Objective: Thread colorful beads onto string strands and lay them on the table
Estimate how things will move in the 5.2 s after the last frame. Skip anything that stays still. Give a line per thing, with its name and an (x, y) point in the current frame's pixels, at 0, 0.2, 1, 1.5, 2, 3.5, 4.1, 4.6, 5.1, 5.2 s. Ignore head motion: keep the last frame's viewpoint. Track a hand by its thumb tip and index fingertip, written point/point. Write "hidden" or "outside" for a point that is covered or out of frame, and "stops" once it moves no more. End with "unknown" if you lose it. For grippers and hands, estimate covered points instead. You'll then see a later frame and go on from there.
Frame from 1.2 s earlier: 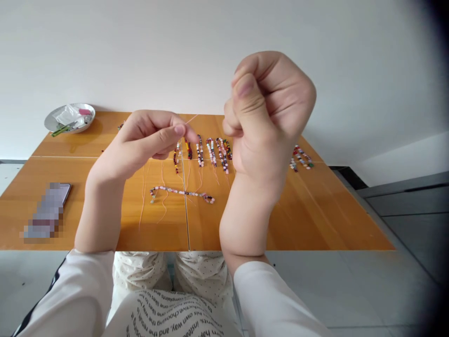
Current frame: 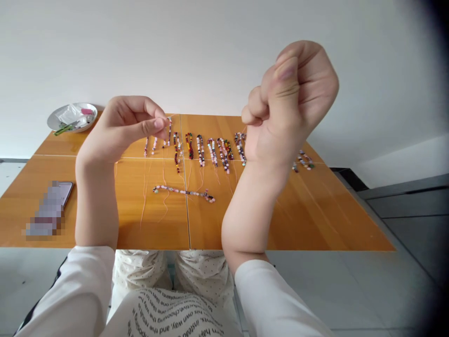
left hand: (171, 123)/(166, 125) (161, 148)/(160, 147) (208, 108)/(201, 122) (198, 108)/(197, 106) (194, 125)/(198, 124) (196, 101)/(187, 106) (197, 105)/(195, 102) (195, 104)/(190, 107) (199, 108)/(196, 114) (202, 113)/(198, 118)
right hand: (280, 50)/(269, 76) (274, 57)/(263, 83) (244, 52)/(203, 71) (232, 68)/(205, 74) (230, 58)/(186, 98) (211, 92)/(213, 112) (187, 116)/(193, 124) (194, 92)/(187, 104) (199, 87)/(209, 103) (203, 83)/(210, 102)

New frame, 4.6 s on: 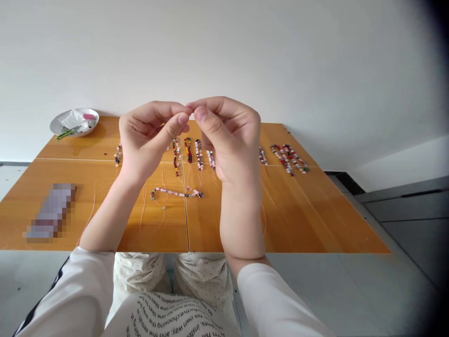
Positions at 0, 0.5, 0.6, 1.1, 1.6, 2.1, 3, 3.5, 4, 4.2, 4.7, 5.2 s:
left hand: (192, 114)/(188, 116) (196, 117)/(193, 122) (199, 121)/(196, 126) (200, 118)/(190, 126) (190, 136)/(198, 142) (184, 124)/(184, 127) (179, 115)/(182, 118) (192, 114)/(186, 120) (177, 102)/(181, 115) (182, 108)/(181, 115) (193, 118)/(191, 117) (196, 126)/(189, 123)
right hand: (191, 103)/(186, 113) (196, 99)/(206, 113) (200, 96)/(207, 111) (220, 92)/(205, 108) (209, 114)/(210, 144) (205, 133)/(195, 146) (189, 101)/(180, 118) (191, 98)/(190, 117) (196, 103)/(197, 120) (190, 107)/(192, 124) (184, 117)/(202, 134) (193, 103)/(190, 127)

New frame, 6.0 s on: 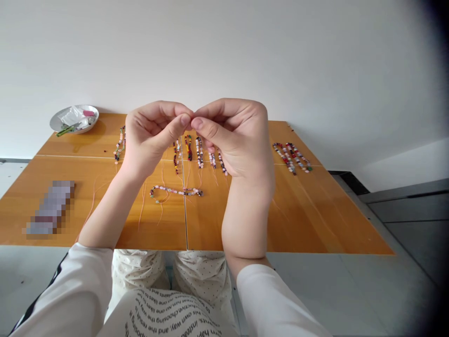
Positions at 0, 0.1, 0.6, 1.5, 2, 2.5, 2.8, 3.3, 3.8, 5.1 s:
left hand: (196, 113)/(190, 121) (196, 113)/(189, 121) (197, 115)/(194, 108) (194, 115)/(188, 114) (193, 116)/(184, 121) (187, 111)/(182, 120) (184, 108)/(174, 119) (173, 107)/(165, 114) (175, 99)/(167, 111) (182, 103)/(178, 95)
right hand: (186, 116)/(192, 128) (185, 118)/(194, 131) (187, 114)/(200, 130) (193, 105)/(194, 119) (183, 110)/(188, 124) (183, 104)/(190, 118) (189, 100)/(197, 115) (198, 100)/(206, 111) (200, 97)/(208, 110) (184, 105)/(196, 126)

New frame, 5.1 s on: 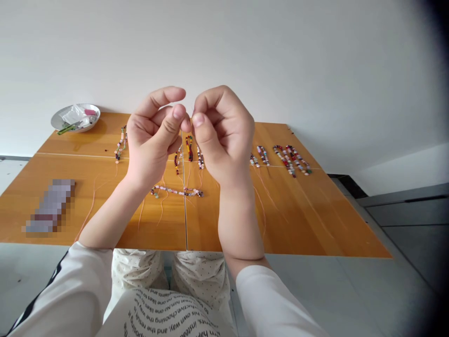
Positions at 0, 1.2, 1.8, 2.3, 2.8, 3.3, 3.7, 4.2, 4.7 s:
left hand: (187, 104)/(182, 96) (196, 113)/(195, 114) (199, 111)/(196, 120) (201, 117)/(198, 118) (198, 115)/(197, 118) (199, 109)/(198, 110) (206, 118)/(201, 117) (203, 114)/(192, 124) (202, 114)/(189, 126)
right hand: (188, 107)/(199, 128) (202, 96)/(205, 117) (203, 97)/(208, 117) (195, 113)/(193, 120) (189, 121)/(194, 127) (193, 110)/(199, 126) (200, 100)/(201, 117) (195, 102)/(198, 117) (191, 104)/(198, 117)

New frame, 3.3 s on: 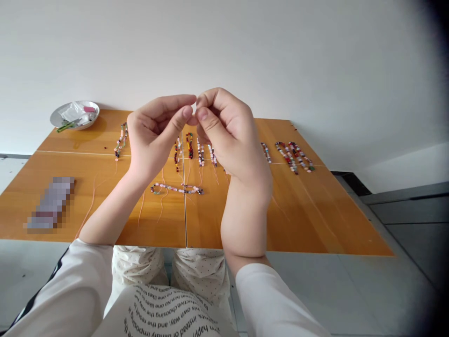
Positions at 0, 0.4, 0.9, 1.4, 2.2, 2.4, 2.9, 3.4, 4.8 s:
left hand: (197, 103)/(196, 104) (204, 112)/(199, 112) (202, 108)/(191, 119) (201, 108)/(188, 121) (176, 86)/(167, 112) (176, 83)/(165, 113) (175, 96)/(165, 108) (177, 85)/(170, 109) (185, 99)/(178, 105)
right hand: (191, 104)/(197, 122) (198, 93)/(199, 111) (192, 95)/(197, 112) (188, 97)/(196, 111) (215, 78)/(218, 104) (223, 73)/(222, 101) (203, 82)/(206, 108) (217, 70)/(218, 100) (211, 104)/(206, 101)

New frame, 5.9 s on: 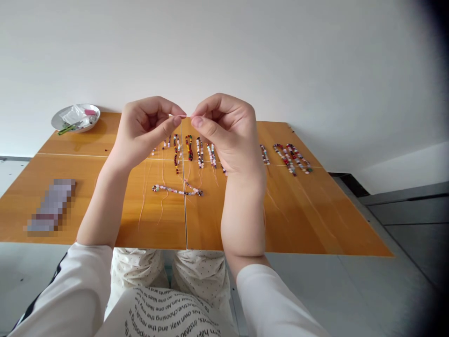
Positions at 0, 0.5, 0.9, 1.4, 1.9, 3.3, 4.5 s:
left hand: (187, 118)/(183, 120) (191, 117)/(186, 121) (196, 120)/(187, 105) (186, 107)/(181, 115) (178, 103)/(173, 111) (173, 96)/(172, 111) (193, 117)/(193, 108)
right hand: (188, 110)/(195, 122) (199, 96)/(205, 108) (189, 101)/(193, 112) (191, 100)/(184, 117) (186, 124)/(188, 124) (177, 133)/(176, 135) (205, 103)/(196, 118)

